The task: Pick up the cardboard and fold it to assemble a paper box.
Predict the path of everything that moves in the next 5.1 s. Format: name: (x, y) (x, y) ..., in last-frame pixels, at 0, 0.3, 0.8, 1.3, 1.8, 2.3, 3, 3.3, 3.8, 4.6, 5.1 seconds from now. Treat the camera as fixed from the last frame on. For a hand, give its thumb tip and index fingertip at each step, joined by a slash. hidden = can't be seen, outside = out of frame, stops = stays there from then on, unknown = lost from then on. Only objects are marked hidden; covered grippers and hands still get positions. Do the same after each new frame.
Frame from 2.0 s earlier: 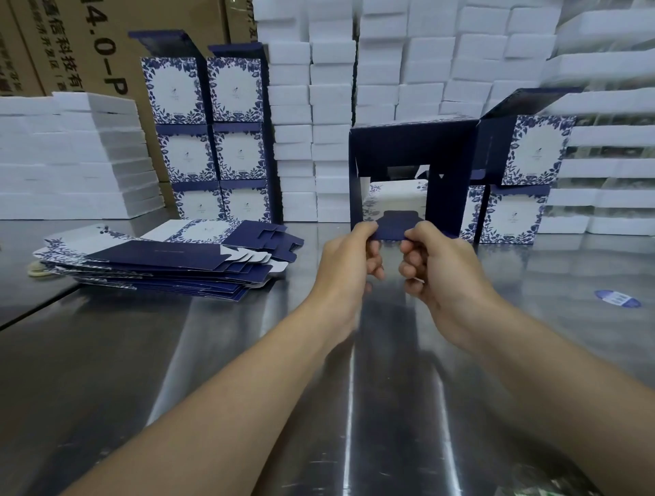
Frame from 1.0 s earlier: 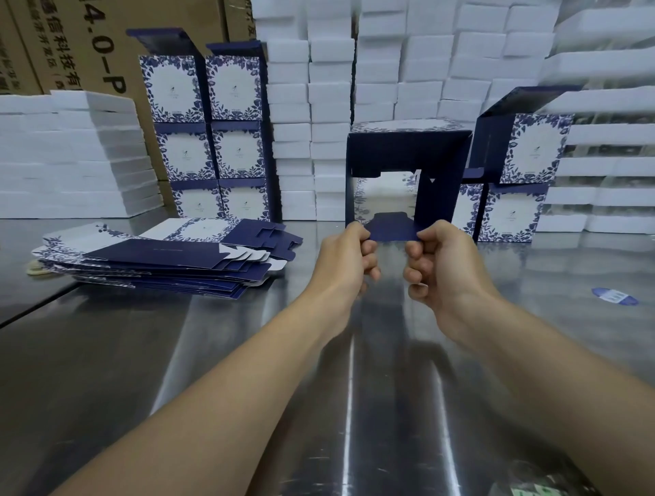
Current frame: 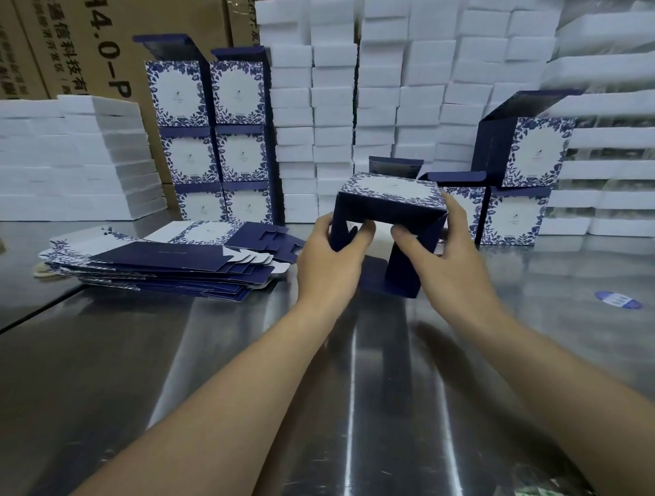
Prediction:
navy and white floral paper box: (389, 230) (390, 240) (385, 248) (384, 245) (386, 242) (383, 241) (390, 248) (389, 235) (389, 232) (380, 244) (391, 235)
left hand: (371, 217)/(357, 218) (385, 214)/(360, 225) (375, 221)/(352, 225) (365, 242)/(354, 227) (366, 259)/(356, 225) (354, 224)/(353, 225) (382, 225)/(361, 227) (375, 240)/(369, 216) (375, 248)/(356, 202) (314, 187)/(347, 198) (293, 183)/(332, 197)
right hand: (397, 227)/(438, 185) (406, 221)/(432, 188) (405, 238)/(424, 196) (399, 245)/(423, 198) (395, 264)/(421, 203) (407, 236)/(414, 202) (405, 228)/(412, 215) (401, 251)/(397, 228) (396, 247)/(398, 220) (453, 192)/(406, 219) (432, 220)/(425, 204)

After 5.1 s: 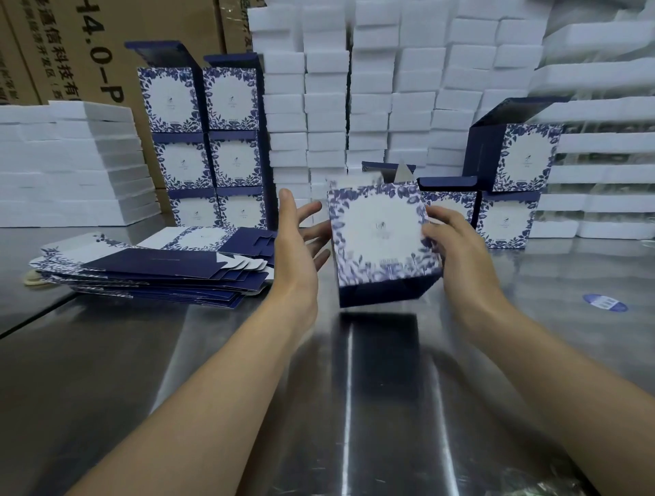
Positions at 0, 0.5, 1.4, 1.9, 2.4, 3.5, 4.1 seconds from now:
navy and white floral paper box: (383, 241) (372, 234) (372, 222) (428, 251) (428, 244) (362, 216) (387, 203)
left hand: (285, 191)/(325, 204) (334, 194)/(341, 215) (300, 230)/(312, 225) (366, 245)/(372, 254) (365, 244)/(379, 234) (330, 235)/(334, 247) (370, 235)/(374, 272)
right hand: (423, 227)/(416, 211) (421, 208)/(403, 231) (422, 221)/(431, 195) unknown

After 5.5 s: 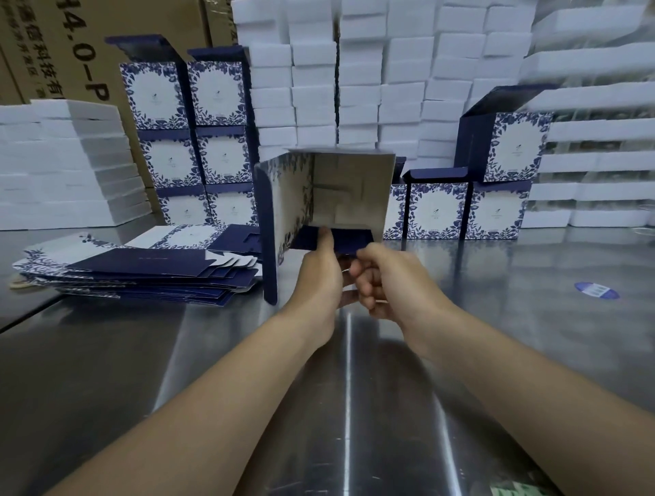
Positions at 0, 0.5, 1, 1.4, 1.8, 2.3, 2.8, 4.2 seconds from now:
navy and white floral paper box: (340, 205) (355, 220) (353, 218) (354, 209) (417, 188) (398, 184) (395, 190) (356, 211)
left hand: (323, 228)/(360, 252) (333, 270)/(341, 269) (321, 207)/(345, 244) (345, 227)/(350, 236) (380, 219)/(350, 219) (363, 244)/(360, 267) (364, 242)/(363, 266) (315, 213)/(315, 242)
right hand: (358, 258)/(349, 274) (424, 176)/(400, 169) (396, 197)/(382, 199) (373, 223)/(397, 201) (426, 227)/(417, 240) (373, 246)/(378, 263) (396, 245)/(394, 260) (407, 276)/(409, 249)

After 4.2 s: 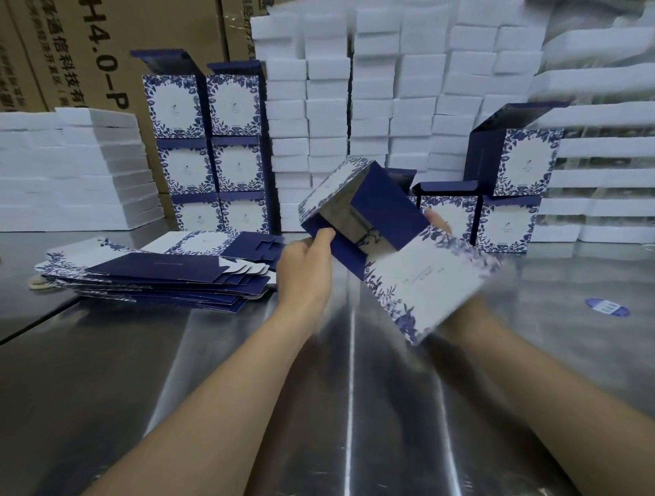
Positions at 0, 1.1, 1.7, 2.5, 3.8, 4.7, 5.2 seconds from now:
navy and white floral paper box: (368, 223) (380, 271) (380, 272) (377, 268) (384, 246) (383, 258) (384, 260)
left hand: (330, 224)/(328, 253) (375, 242)/(378, 235) (368, 240)/(370, 234) (348, 239)/(352, 229) (359, 275)/(358, 229) (379, 253)/(381, 253) (362, 243)/(365, 247)
right hand: (418, 288)/(420, 261) (391, 245)/(390, 237) (403, 241)/(400, 236) (411, 241)/(409, 233) (400, 273)/(394, 238) (394, 253)/(390, 253) (413, 244)/(411, 249)

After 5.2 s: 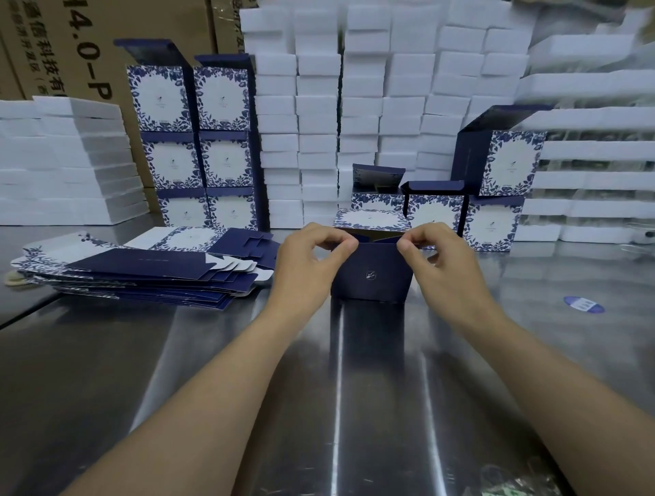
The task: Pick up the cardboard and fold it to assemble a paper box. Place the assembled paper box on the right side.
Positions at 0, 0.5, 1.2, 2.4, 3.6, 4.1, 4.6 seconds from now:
navy and white floral paper box: (372, 258) (377, 254) (364, 256) (412, 102) (448, 156) stops
navy and white floral paper box: (158, 254) (158, 254) (158, 254) (158, 254) (160, 251) (157, 223) (350, 194)
left hand: (351, 240)/(353, 245) (351, 245)/(348, 225) (334, 233)/(333, 206) (339, 248)/(361, 231) (219, 264)/(184, 245) (170, 183)/(149, 172) (303, 174)/(303, 123)
right hand: (400, 243)/(398, 247) (402, 242)/(415, 217) (392, 253)/(401, 227) (402, 89)/(442, 73) (407, 299)/(413, 286) (410, 304)/(414, 297) (456, 193)/(402, 213)

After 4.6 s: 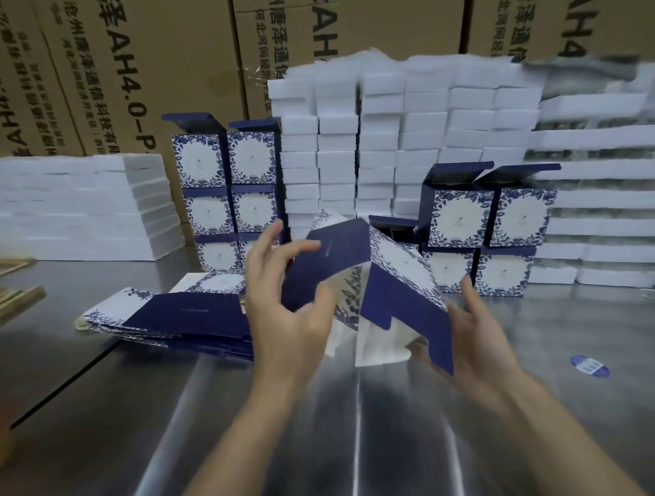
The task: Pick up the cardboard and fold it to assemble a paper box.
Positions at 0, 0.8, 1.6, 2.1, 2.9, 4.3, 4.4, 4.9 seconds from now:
navy and white floral paper box: (363, 281) (390, 309) (378, 308) (374, 307) (387, 340) (378, 304) (381, 312) (392, 319)
left hand: (324, 285)/(323, 247) (355, 313)/(370, 313) (324, 294)/(343, 307) (311, 292)/(333, 306) (322, 297)/(344, 316) (364, 320)/(347, 277) (340, 316)/(335, 264) (348, 324)/(379, 294)
right hand: (459, 276)/(411, 287) (415, 315)/(445, 260) (434, 303)/(418, 317) (434, 298)/(416, 313) (445, 295)/(424, 308) (419, 318)/(415, 290) (438, 318)/(423, 274) (417, 313)/(425, 299)

